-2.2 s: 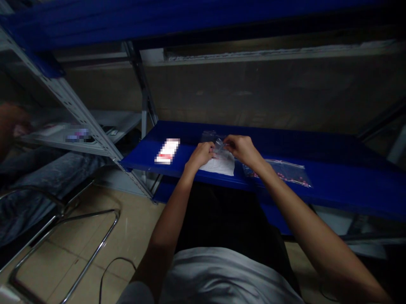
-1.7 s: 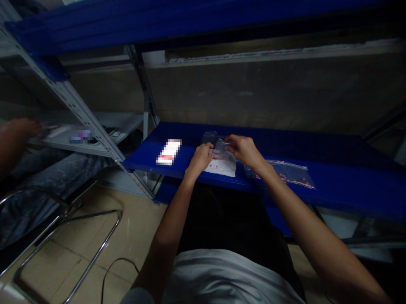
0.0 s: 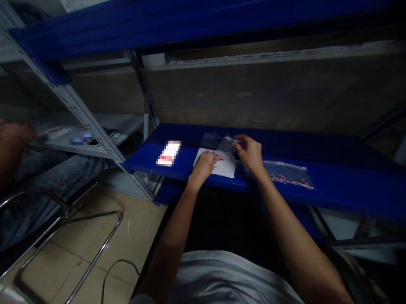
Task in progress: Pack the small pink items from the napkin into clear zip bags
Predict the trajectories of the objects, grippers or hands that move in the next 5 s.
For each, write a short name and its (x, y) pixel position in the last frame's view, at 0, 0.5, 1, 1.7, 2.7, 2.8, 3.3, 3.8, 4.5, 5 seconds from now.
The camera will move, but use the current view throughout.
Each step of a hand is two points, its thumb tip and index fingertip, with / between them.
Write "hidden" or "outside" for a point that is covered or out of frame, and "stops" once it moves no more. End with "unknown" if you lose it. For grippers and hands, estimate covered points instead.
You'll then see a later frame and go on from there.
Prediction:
small clear zip bag: (226, 144) (231, 148) (234, 144) (227, 137) (237, 144) stops
small clear zip bag: (274, 171) (274, 171) (274, 171) (274, 171) (275, 170) (286, 172) (296, 174) (263, 158) (240, 159) (239, 163)
left hand: (215, 160)/(218, 161) (228, 151)/(226, 149) (230, 151)/(224, 146) (219, 142)/(220, 136) (265, 172)/(264, 165) (276, 177)/(272, 168) (279, 172)/(280, 174) (256, 160)/(255, 149) (232, 157)/(232, 158) (241, 160)/(237, 161)
right hand: (233, 143)/(233, 139) (238, 149)/(244, 145) (239, 154)/(243, 155) (234, 145)/(232, 143) (284, 168)/(281, 165) (294, 173)/(292, 170) (300, 170)/(297, 178) (262, 164)/(262, 158) (246, 157)/(249, 153) (237, 157)/(237, 161)

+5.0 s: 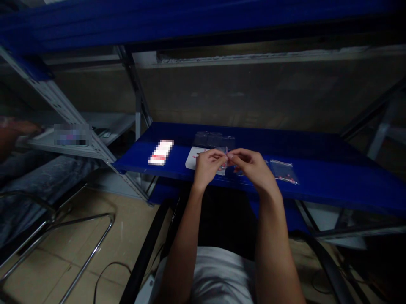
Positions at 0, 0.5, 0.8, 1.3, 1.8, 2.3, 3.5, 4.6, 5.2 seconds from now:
small clear zip bag: (225, 159) (230, 161) (224, 161) (220, 158) (220, 159) (220, 157) (217, 146) (216, 145) (221, 139)
left hand: (230, 156)/(227, 158) (230, 161)/(230, 161) (226, 158)/(225, 159) (222, 157)/(222, 159) (220, 157)/(221, 160) (214, 156)/(216, 158) (206, 148)/(208, 144) (210, 151)/(212, 147) (212, 146)/(211, 142)
right hand: (226, 154)/(226, 158) (225, 155)/(228, 160) (224, 156)/(225, 159) (224, 156)/(222, 160) (223, 156)/(221, 159) (229, 156)/(227, 159) (227, 147)/(227, 147) (224, 145)/(218, 142) (232, 140)/(229, 134)

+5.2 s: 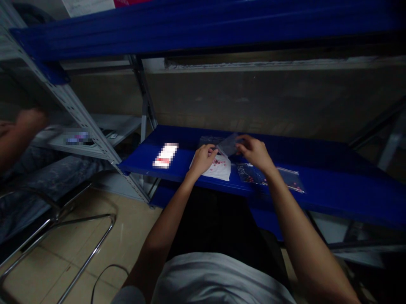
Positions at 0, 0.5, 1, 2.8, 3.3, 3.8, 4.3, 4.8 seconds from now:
small clear zip bag: (227, 145) (235, 149) (237, 142) (232, 147) stops
small clear zip bag: (291, 180) (291, 180) (291, 180) (297, 172) (244, 163) (240, 165) (233, 164) (231, 166)
left hand: (217, 151)/(216, 148) (228, 149)/(230, 145) (231, 144)/(226, 129) (289, 185)/(294, 180) (237, 158)/(237, 149) (230, 160)/(229, 160) (232, 159)/(229, 160) (233, 163)/(231, 166)
right hand: (237, 146)/(234, 140) (241, 149)/(243, 141) (242, 144)/(243, 134) (303, 176)/(306, 178) (249, 168)/(251, 165) (247, 161)/(249, 159) (234, 157)/(234, 158) (228, 160)/(229, 164)

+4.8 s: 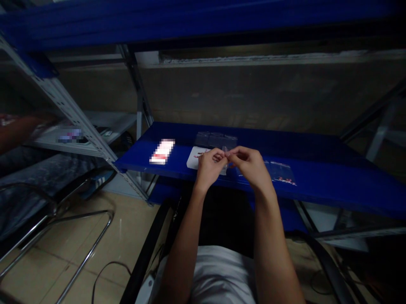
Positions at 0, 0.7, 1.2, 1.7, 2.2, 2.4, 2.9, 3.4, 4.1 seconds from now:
small clear zip bag: (228, 160) (228, 161) (228, 160) (225, 156) (226, 156) (226, 156) (220, 154) (220, 155) (210, 144)
left hand: (230, 157)/(227, 160) (228, 155)/(228, 158) (225, 154)/(227, 157) (219, 153)/(223, 156) (220, 155)/(230, 154) (223, 155)/(230, 150) (215, 153)/(221, 148) (214, 156)/(219, 149) (194, 147)/(197, 142)
right hand: (225, 154)/(226, 158) (230, 156)/(229, 157) (226, 151)/(228, 157) (229, 154)/(227, 157) (228, 152)/(227, 159) (227, 152)/(226, 159) (225, 147)/(227, 150) (222, 156)/(224, 154) (216, 143)/(220, 144)

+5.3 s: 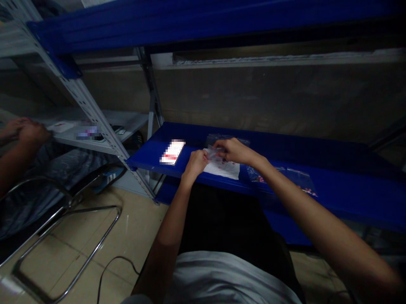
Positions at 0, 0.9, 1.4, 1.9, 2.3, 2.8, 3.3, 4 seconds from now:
small clear zip bag: (215, 155) (214, 155) (214, 154) (214, 153) (217, 148) (226, 149) (222, 141) (215, 139)
left hand: (207, 162)/(210, 160) (205, 159)/(210, 156) (207, 158)/(210, 154) (206, 156)/(211, 153) (209, 155)/(212, 147) (224, 152)/(223, 149) (217, 140)/(214, 137) (210, 141)/(210, 137)
right hand: (220, 155)/(212, 152) (218, 155)/(217, 155) (219, 154)/(218, 152) (219, 152)/(218, 152) (220, 149)/(220, 149) (233, 147)/(236, 144) (230, 148)/(230, 145) (218, 143)/(221, 137)

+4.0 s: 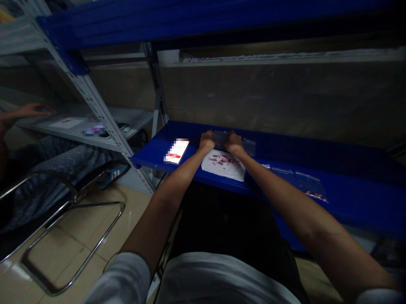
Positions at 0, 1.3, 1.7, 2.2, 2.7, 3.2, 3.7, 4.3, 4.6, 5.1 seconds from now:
small clear zip bag: (220, 139) (230, 141) (230, 141) (230, 141) (230, 141) (230, 141) (230, 141) hidden hidden hidden
small clear zip bag: hidden (265, 172) (264, 167) (261, 168) (256, 162) (251, 160) (248, 156) (241, 154) (233, 153) (230, 157)
left hand: (215, 141)/(215, 136) (255, 160)/(260, 162) (262, 167)/(265, 169) (255, 165)/(257, 167) (245, 160)/(249, 164) (241, 161)/(249, 163) (241, 158)/(243, 151) (220, 155)/(222, 152) (218, 161)/(224, 154) (221, 163)/(224, 153)
right hand: (223, 143)/(226, 137) (261, 164)/(261, 170) (261, 158)/(261, 163) (258, 163)/(255, 162) (258, 162)/(256, 165) (251, 159)/(250, 164) (256, 154)/(254, 155) (248, 152)/(251, 152) (240, 152)/(234, 152) (236, 155)/(231, 150)

